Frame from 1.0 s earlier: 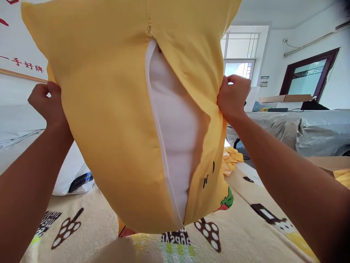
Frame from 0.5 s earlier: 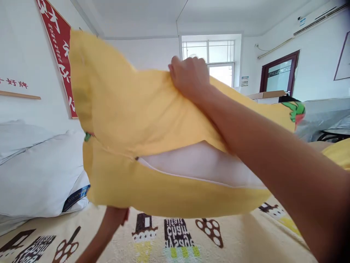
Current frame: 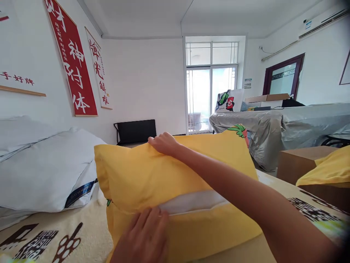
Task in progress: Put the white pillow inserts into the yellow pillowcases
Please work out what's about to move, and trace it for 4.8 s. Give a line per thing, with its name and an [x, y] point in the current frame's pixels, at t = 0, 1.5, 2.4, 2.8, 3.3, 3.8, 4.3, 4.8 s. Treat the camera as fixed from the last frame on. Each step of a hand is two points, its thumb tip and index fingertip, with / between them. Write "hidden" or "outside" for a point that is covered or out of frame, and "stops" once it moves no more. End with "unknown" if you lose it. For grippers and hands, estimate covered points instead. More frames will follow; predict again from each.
pillow in yellow zippered pillowcase: [178, 194] [185, 192] [176, 213] [178, 215] [176, 222] [175, 187] [172, 183] [167, 177]
left hand: [159, 226]/[165, 208] [138, 179]/[138, 184] [126, 188]/[128, 191] [134, 193]/[136, 188] [124, 183]/[124, 186] [110, 155]/[114, 153] [136, 179]/[134, 185] [139, 184]/[137, 193]
right hand: [156, 140]/[156, 144] [252, 159]/[246, 155] [207, 179]/[202, 181] [201, 182]/[194, 179] [213, 175]/[214, 179] [225, 142]/[230, 149] [215, 166]/[218, 171] [144, 184]/[142, 187]

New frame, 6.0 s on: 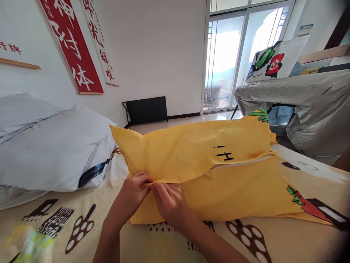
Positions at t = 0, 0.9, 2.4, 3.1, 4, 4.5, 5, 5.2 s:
pillow in yellow zippered pillowcase: [205, 172] [204, 171] [204, 172] [203, 173] [202, 175] [202, 176] [200, 176] [199, 177]
left hand: [152, 184]/[154, 186] [151, 177]/[149, 184] [150, 175]/[151, 181] [146, 169]/[145, 179] [156, 173]/[159, 177] [156, 175]/[156, 186] [166, 176]/[156, 186] [165, 175]/[159, 187]
right hand: [156, 188]/[152, 193] [158, 182]/[153, 187] [160, 184]/[158, 191] [169, 178]/[167, 185] [169, 179]/[166, 185] [168, 184]/[169, 193] [177, 178]/[182, 184] [175, 178]/[179, 185]

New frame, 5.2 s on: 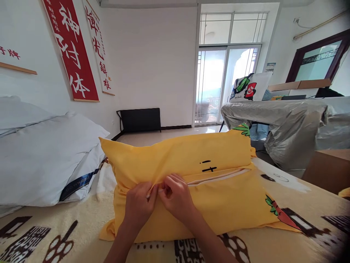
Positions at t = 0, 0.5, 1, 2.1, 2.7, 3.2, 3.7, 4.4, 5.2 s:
pillow in yellow zippered pillowcase: [187, 186] [184, 187] [191, 185] [195, 185] [191, 184] [194, 188] [179, 200] [176, 201] [192, 205]
left hand: [156, 185]/[150, 197] [154, 186]/[148, 200] [152, 184]/[152, 189] [186, 199]/[193, 208] [181, 188]/[190, 188] [192, 204]/[194, 208] unknown
right hand: [166, 188]/[169, 194] [186, 187]/[188, 194] [200, 190]/[199, 196] [211, 196]/[212, 205] [213, 182]/[209, 185] [212, 198]/[212, 205] [204, 214]/[203, 222] [221, 173]/[218, 175] [247, 190]/[249, 199]

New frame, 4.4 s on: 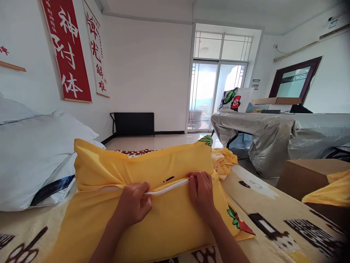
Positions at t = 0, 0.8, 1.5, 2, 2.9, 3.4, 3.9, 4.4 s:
pillow in yellow zippered pillowcase: [147, 203] [160, 207] [130, 193] [124, 197] [123, 197] stops
left hand: [148, 196]/[147, 197] [132, 192]/[139, 195] [117, 198]/[123, 200] [172, 208]/[176, 208] [169, 197]/[167, 207] stops
right hand: [192, 177]/[189, 179] [206, 193]/[208, 201] [176, 189]/[175, 193] [175, 203]/[176, 207] [175, 206]/[176, 213] [188, 200]/[188, 209] [194, 193]/[196, 203] [195, 189]/[197, 194]

